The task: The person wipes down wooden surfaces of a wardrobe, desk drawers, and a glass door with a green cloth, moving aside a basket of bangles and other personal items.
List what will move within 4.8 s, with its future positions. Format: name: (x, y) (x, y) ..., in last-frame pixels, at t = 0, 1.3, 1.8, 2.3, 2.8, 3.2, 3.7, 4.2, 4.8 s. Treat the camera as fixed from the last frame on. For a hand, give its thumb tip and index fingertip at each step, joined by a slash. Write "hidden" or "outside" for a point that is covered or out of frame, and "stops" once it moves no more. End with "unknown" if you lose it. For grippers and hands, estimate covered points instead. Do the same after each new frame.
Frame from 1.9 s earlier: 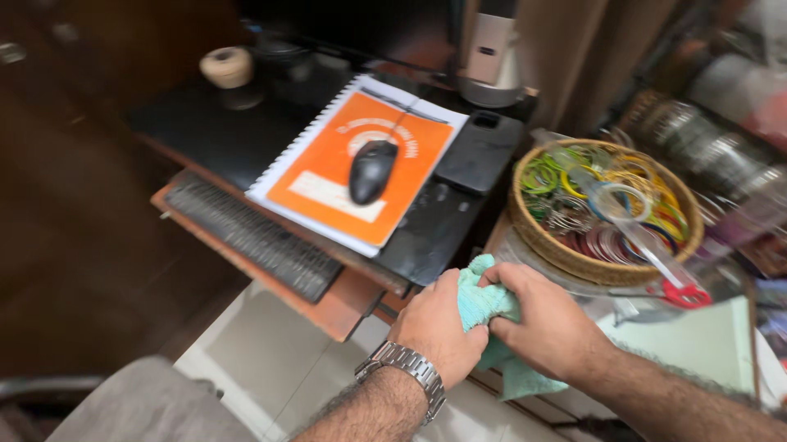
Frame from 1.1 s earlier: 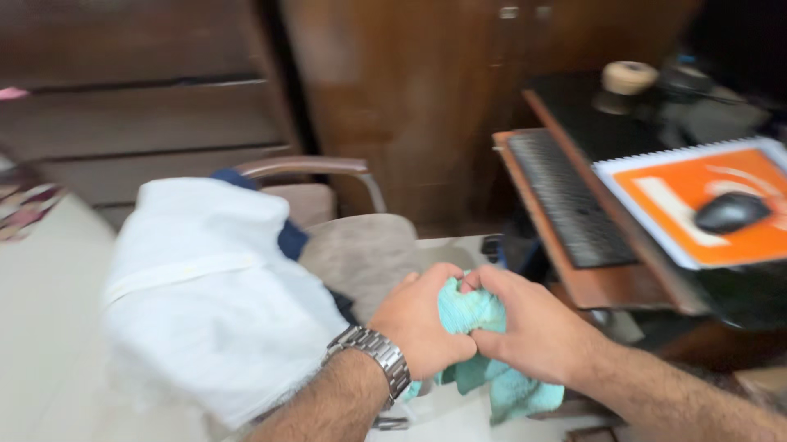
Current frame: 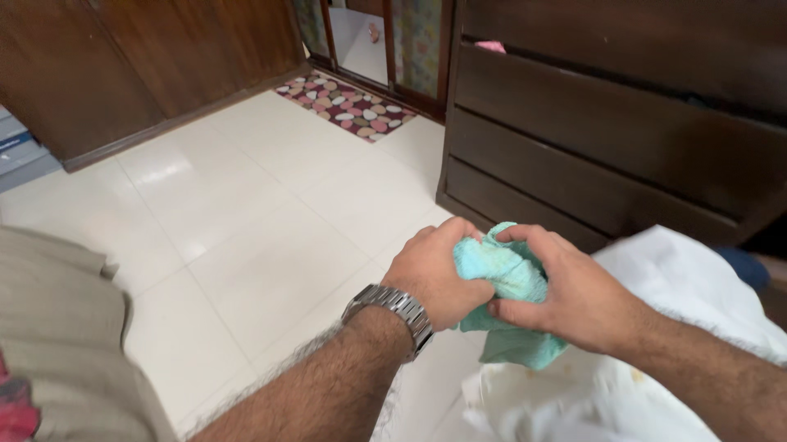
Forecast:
mint green cloth: (507, 285) (482, 12) outside outside outside outside outside outside outside
left hand: (483, 297)/(473, 246) (462, 2)/outside outside outside outside outside outside outside outside
right hand: (490, 312)/(503, 243) (481, 24)/(508, 4) outside outside outside outside outside outside outside

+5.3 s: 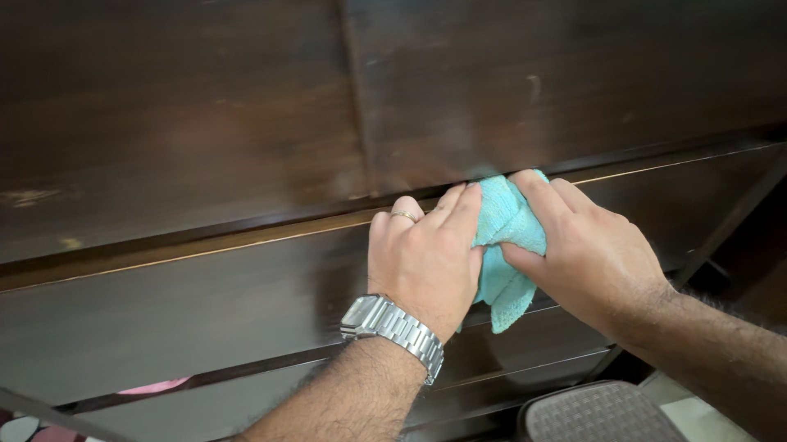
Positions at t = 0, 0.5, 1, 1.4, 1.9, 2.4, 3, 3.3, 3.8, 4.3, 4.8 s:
mint green cloth: (504, 236) (526, 224) (576, 178) (720, 115) (775, 59) outside (610, 103) (566, 89) (523, 31) (385, 31) (255, 58)
left hand: (480, 247)/(476, 189) (501, 235)/(495, 178) (542, 178)/(543, 135) (692, 141)/(708, 105) (692, 92)/outside (715, 91)/outside (528, 96)/outside (503, 97)/outside (410, 117)/(382, 4) (282, 123)/(227, 1) (161, 177)/(59, 65)
right hand: (500, 256)/(514, 183) (520, 246)/(532, 166) (566, 196)/(583, 121) (695, 158)/(742, 69) (688, 72)/outside (758, 53)/outside (551, 150)/(535, 73) (531, 117)/(490, 31) (494, 69)/outside (357, 82)/outside (222, 94)/(78, 33)

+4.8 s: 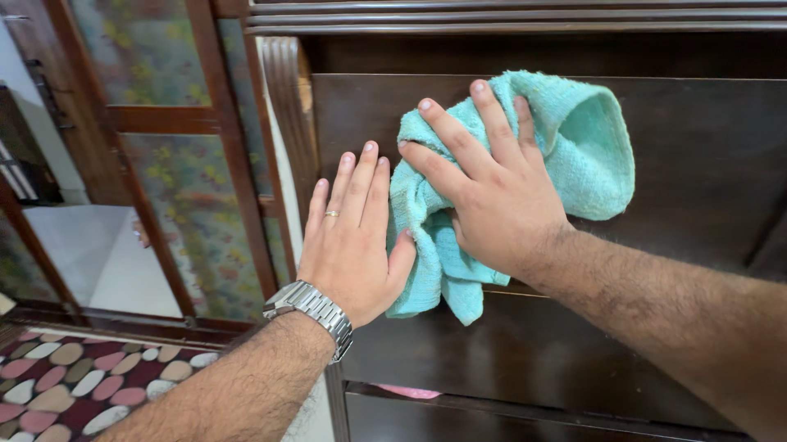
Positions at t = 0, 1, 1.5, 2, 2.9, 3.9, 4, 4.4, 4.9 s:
mint green cloth: (504, 179) (524, 238) (668, 222) (754, 204) outside outside outside outside outside
left hand: (405, 237)/(381, 160) (449, 279)/(420, 208) (579, 275)/(589, 161) (677, 249)/(717, 122) (765, 163)/outside outside outside outside outside
right hand: (461, 192)/(406, 147) (488, 248)/(436, 214) (620, 240)/(591, 174) (739, 216)/(716, 136) outside outside outside outside outside

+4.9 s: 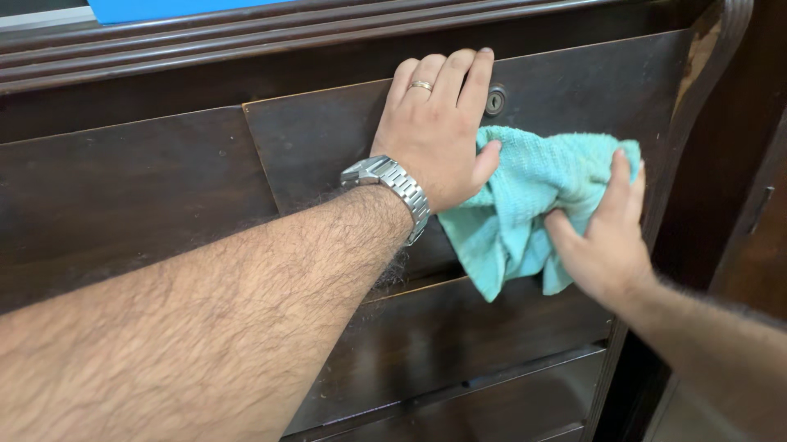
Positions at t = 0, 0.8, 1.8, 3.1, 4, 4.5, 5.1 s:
mint green cloth: (539, 196) (476, 235) (264, 190) (32, 312) outside (74, 386) (85, 412)
left hand: (495, 145)/(483, 48) (460, 212)/(476, 159) (201, 313)/(142, 221) outside outside outside/(14, 377) outside/(28, 384)
right hand: (553, 215)/(632, 150) (464, 228)/(540, 194) (247, 215)/(196, 129) (98, 345)/(66, 244) (70, 315)/(29, 225) (161, 400)/(115, 346) (161, 423)/(152, 359)

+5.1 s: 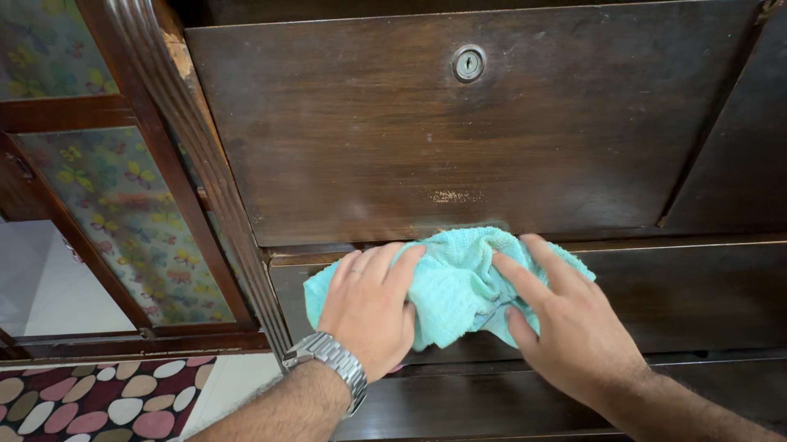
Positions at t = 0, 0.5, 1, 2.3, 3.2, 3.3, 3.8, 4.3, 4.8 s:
mint green cloth: (453, 285) (451, 285) (411, 284) (33, 273) (97, 128) (104, 125) (141, 82) (155, 98) (148, 84)
left hand: (401, 301)/(418, 249) (419, 288)/(421, 246) (398, 274)/(385, 246) outside/(2, 247) (56, 132)/(55, 118) (61, 119)/(60, 105) (110, 69)/(110, 63) (127, 67)/(129, 60) (127, 70)/(126, 61)
right hand: (511, 310)/(500, 252) (491, 285)/(494, 249) (434, 275)/(420, 253) (60, 250)/(81, 248) (127, 126)/(135, 117) (138, 116)/(146, 109) (143, 72)/(161, 53) (164, 108)/(170, 84) (150, 85)/(157, 64)

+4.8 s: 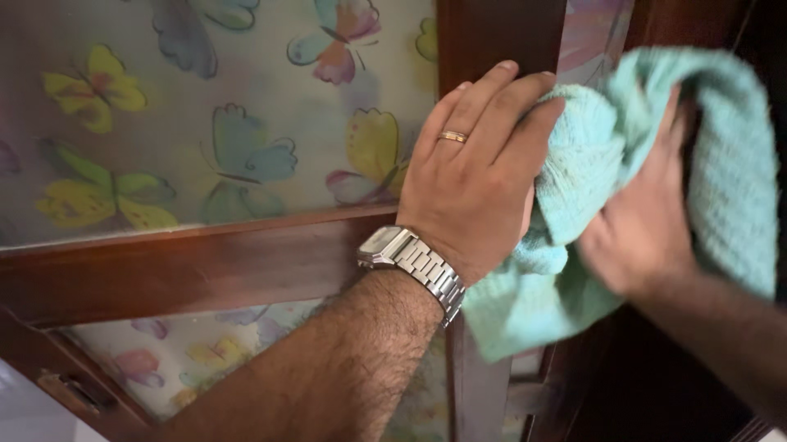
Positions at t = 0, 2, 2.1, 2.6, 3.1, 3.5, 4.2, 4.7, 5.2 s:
mint green cloth: (609, 190) outside outside (469, 43) (410, 66) (377, 86) (378, 139) (398, 143) (400, 122)
right hand: (556, 185)/(578, 106) outside outside (439, 3)/outside (375, 48)/outside (340, 82)/(335, 27) (356, 149)/(346, 97) (392, 152)/(394, 103) (388, 139)/(389, 88)

